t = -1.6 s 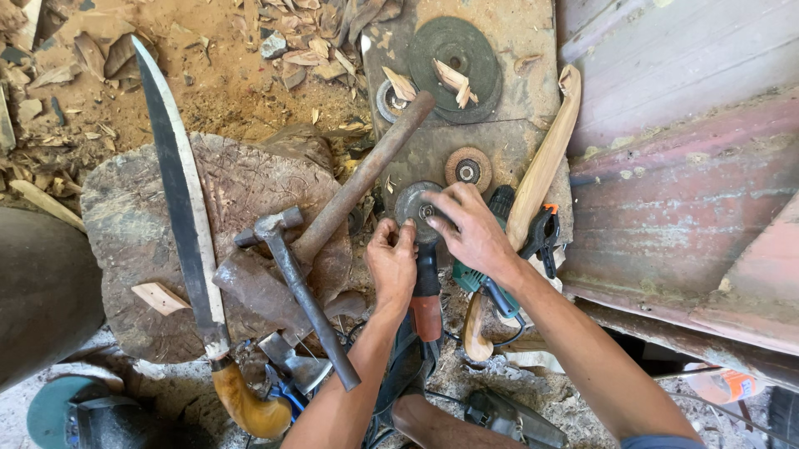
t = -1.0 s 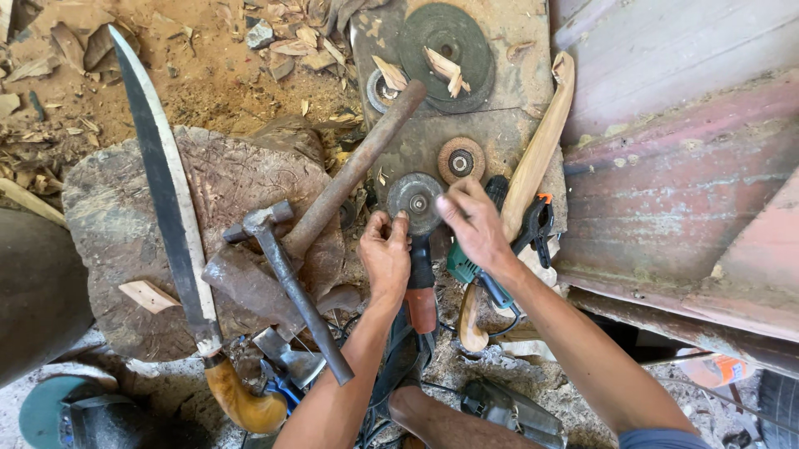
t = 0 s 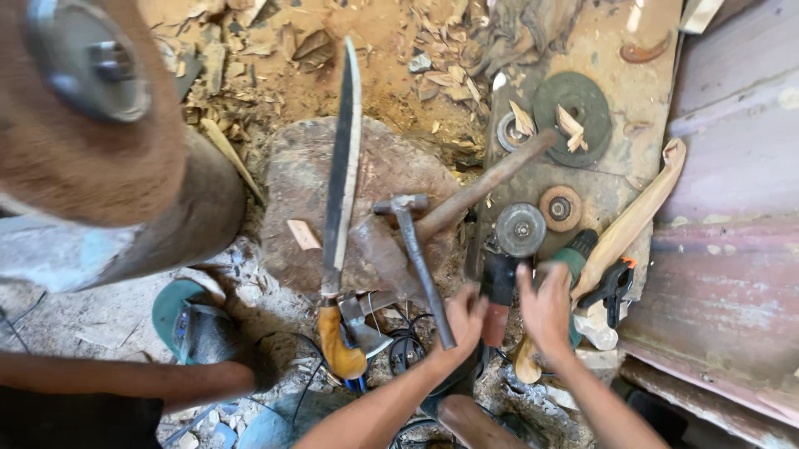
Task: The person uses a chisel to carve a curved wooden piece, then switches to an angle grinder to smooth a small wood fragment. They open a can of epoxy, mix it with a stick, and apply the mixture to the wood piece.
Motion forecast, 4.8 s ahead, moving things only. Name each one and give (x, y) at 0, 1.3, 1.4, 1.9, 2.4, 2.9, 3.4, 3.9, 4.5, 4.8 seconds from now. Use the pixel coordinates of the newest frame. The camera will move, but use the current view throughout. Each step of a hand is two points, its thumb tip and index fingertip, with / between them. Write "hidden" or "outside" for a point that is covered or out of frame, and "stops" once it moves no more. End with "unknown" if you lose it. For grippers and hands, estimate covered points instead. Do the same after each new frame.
orange and black angle grinder: (503, 272) (253, 426) (247, 446) outside outside (471, 421) (455, 431) (417, 419) (458, 392) (480, 381)
small wood piece: (302, 234) (302, 234) (302, 234) (302, 234) (302, 234) (304, 233) (301, 277) (281, 382) (328, 405) (345, 429)
left hand: (484, 299)/(480, 293) (196, 363)/(274, 360) (189, 377)/(267, 371) outside/(299, 400) (264, 390)/(333, 381) (296, 246)/(284, 214) (285, 309)/(269, 299) (234, 408)/(261, 358) outside/(334, 371) outside/(359, 398)
right hand: (516, 271)/(544, 270) outside/(268, 432) outside/(306, 423) outside/(300, 429) outside/(323, 429) outside/(454, 382) outside/(425, 390) outside/(393, 391) (456, 403)/(436, 366) (474, 387)/(451, 357)

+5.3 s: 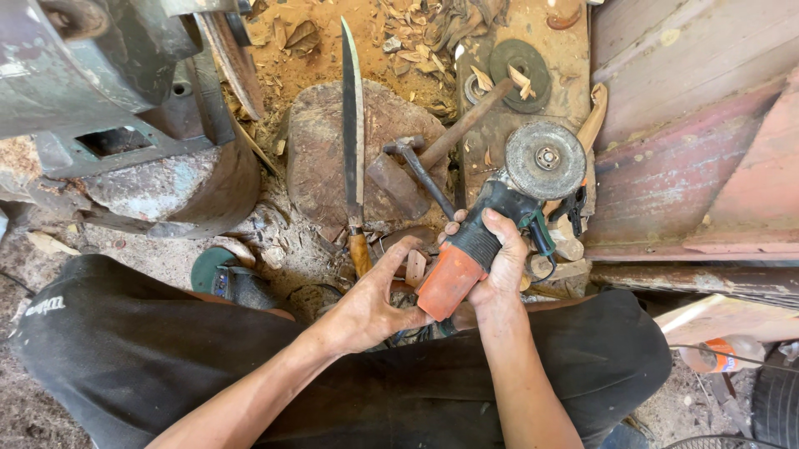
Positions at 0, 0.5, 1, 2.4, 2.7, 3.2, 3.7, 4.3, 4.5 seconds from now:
orange and black angle grinder: (493, 222) (478, 239) (440, 273) (410, 286) (413, 283) (414, 284) (411, 285) (423, 277) (420, 280)
small wood piece: (416, 267) (366, 232) (339, 213) (339, 209) (335, 204) (341, 206) (343, 206) (339, 214) (340, 206)
left hand: (437, 320)/(419, 238) (351, 241)/(356, 196) (329, 219)/(332, 179) (333, 215)/(343, 199) (327, 211)/(338, 192) (332, 211)/(343, 191) (338, 216)/(348, 197) (320, 199)/(337, 192) (336, 210)/(341, 190)
right hand: (492, 213)/(469, 213) (471, 231)/(457, 228) (416, 286)/(419, 261) (386, 306)/(396, 269) (391, 305)/(403, 265) (389, 306)/(400, 267) (387, 308)/(399, 269) (400, 296)/(416, 264) (399, 298)/(413, 265)

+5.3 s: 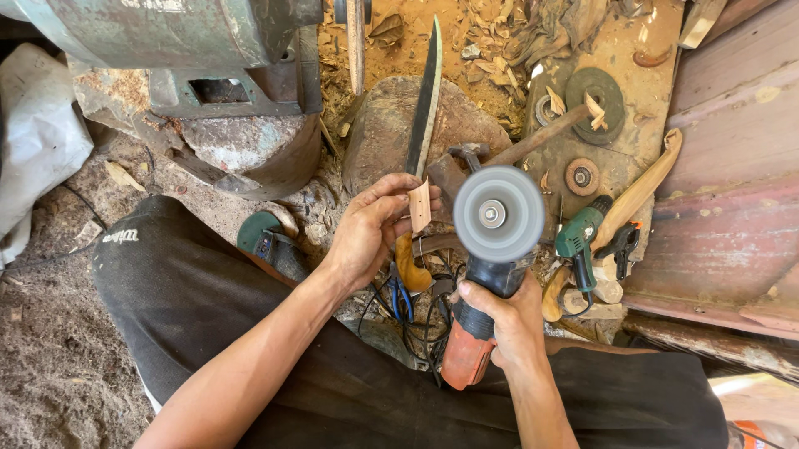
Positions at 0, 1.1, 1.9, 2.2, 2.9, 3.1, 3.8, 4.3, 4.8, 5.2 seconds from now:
orange and black angle grinder: (489, 278) (493, 278) (474, 281) (473, 281) (472, 281) (469, 282) (472, 280) (471, 281) (476, 278) (395, 267)
small wood piece: (419, 206) (397, 196) (424, 200) (424, 202) (422, 202) (423, 203) (422, 202) (421, 203) (413, 199) (279, 180)
left hand: (401, 198)/(420, 181) (393, 181)/(419, 176) (417, 203)/(425, 178) (419, 206)/(428, 185) (418, 207)/(423, 185) (419, 208)/(425, 188) (416, 204)/(423, 183) (416, 204)/(422, 183) (410, 199)/(415, 181) (274, 186)/(277, 176)
right hand: (463, 288)/(475, 268) (466, 285)/(478, 267) (450, 292)/(469, 264) (448, 292)/(467, 263) (446, 293)/(465, 263) (443, 294)/(462, 264) (445, 294)/(463, 264) (444, 293)/(461, 264) (451, 290)/(469, 264) (372, 285)/(389, 247)

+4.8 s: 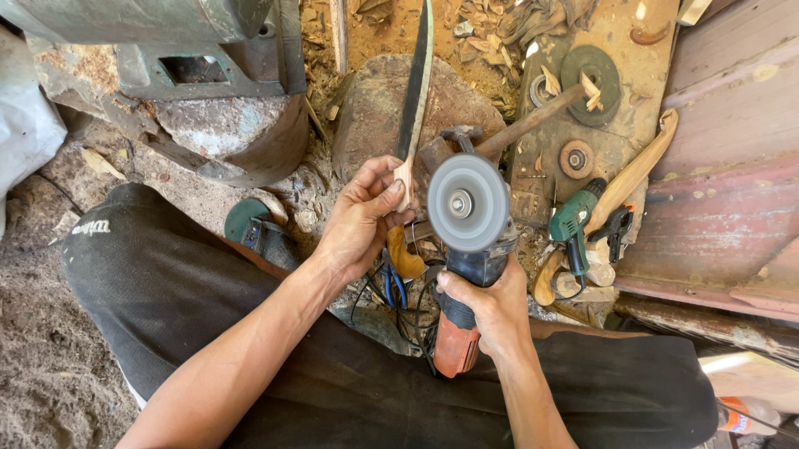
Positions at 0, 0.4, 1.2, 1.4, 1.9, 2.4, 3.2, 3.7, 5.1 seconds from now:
orange and black angle grinder: (469, 264) (385, 254) (295, 213) (296, 212) (294, 212) (296, 211) (291, 207) (288, 204) (292, 210)
small wood piece: (403, 183) (263, 165) (246, 158) stops
left hand: (400, 184)/(405, 165) (258, 172)/(261, 161) (244, 165)/(244, 157) stops
right hand: (444, 277)/(462, 251) (362, 274)/(379, 234) (279, 234)/(291, 201) (280, 233)/(291, 202) (278, 233)/(289, 201) (280, 232)/(293, 203) (275, 230)/(287, 202) (274, 225)/(285, 193) (277, 233)/(290, 201)

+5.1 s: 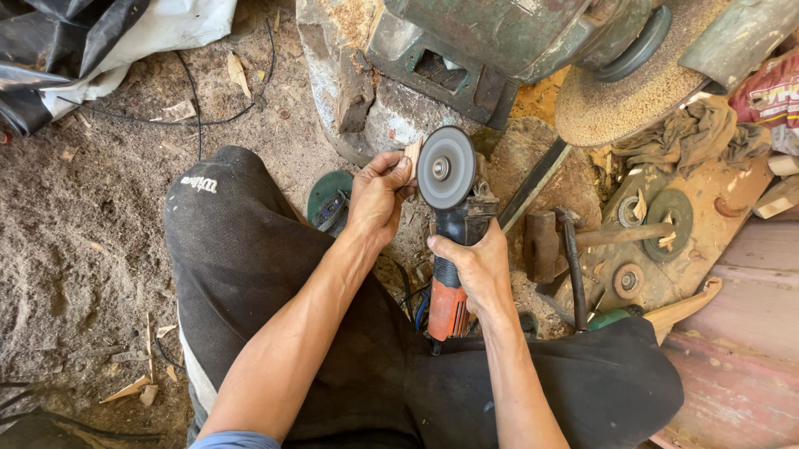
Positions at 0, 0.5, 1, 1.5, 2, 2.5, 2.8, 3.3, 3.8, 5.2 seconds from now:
orange and black angle grinder: (452, 229) (451, 230) (451, 229) (452, 232) (451, 232) (451, 232) (450, 232) (450, 231) (447, 232) (526, 277)
small wood piece: (412, 157) (411, 157) (412, 158) (410, 156) (411, 156) (410, 158) (410, 158) (410, 157) (409, 158) (442, 176)
left hand: (406, 161)/(411, 157) (407, 161)/(409, 157) (407, 161)/(410, 157) (405, 161)/(411, 156) (402, 160)/(410, 154) (403, 162)/(410, 154) (403, 158)/(411, 155) (403, 162)/(409, 155) (403, 160)/(409, 155) (437, 178)/(445, 172)
right hand: (432, 243)/(450, 219) (432, 242)/(449, 219) (431, 242)/(450, 218) (432, 243)/(451, 219) (431, 244)/(451, 219) (430, 244)/(449, 221) (430, 242)/(449, 220) (429, 243)/(447, 221) (428, 244)/(446, 222) (501, 283)/(510, 268)

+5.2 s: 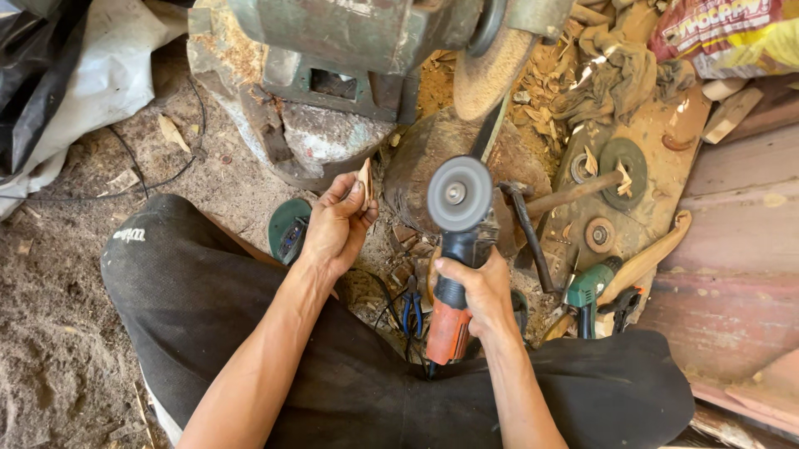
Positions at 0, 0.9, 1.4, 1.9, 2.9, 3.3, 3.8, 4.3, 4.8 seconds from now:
orange and black angle grinder: (458, 256) (545, 260) (615, 243) (600, 221) (588, 229) (588, 229) (588, 229) hidden hidden
small wood piece: (365, 182) hidden hidden hidden (688, 260) outside outside outside outside
left hand: (361, 185)/(366, 178) (496, 343)/(512, 308) (473, 264)/(467, 253) (425, 303)/(422, 295) (697, 261)/(682, 263) outside outside outside outside
right hand: (437, 267)/(447, 252) (527, 256)/(515, 257) (612, 231)/(598, 240) (594, 211)/(598, 228) (661, 284)/(634, 288) outside outside outside outside

